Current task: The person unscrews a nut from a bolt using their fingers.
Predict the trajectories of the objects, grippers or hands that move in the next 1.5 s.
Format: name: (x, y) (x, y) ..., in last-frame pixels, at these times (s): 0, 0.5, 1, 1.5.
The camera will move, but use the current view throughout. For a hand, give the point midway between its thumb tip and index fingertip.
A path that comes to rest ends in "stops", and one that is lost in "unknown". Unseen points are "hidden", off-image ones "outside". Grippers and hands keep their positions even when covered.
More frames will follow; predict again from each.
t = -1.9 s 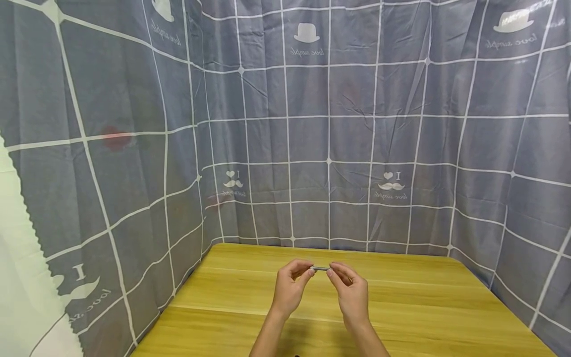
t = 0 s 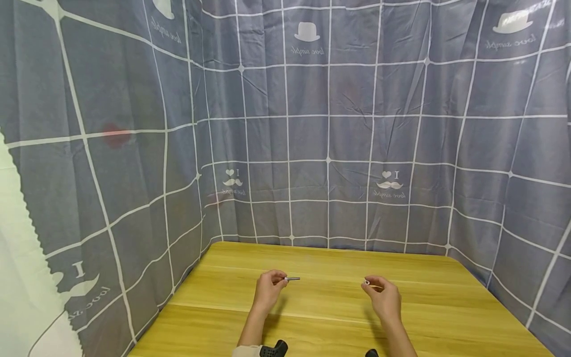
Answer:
silver metal bolt: (292, 279) (290, 288) (289, 291) (288, 293)
small silver nut: (367, 283) (377, 294) (379, 297) hidden
left hand: (284, 280) (282, 289) stops
right hand: (362, 283) (372, 295) (373, 299) (372, 303)

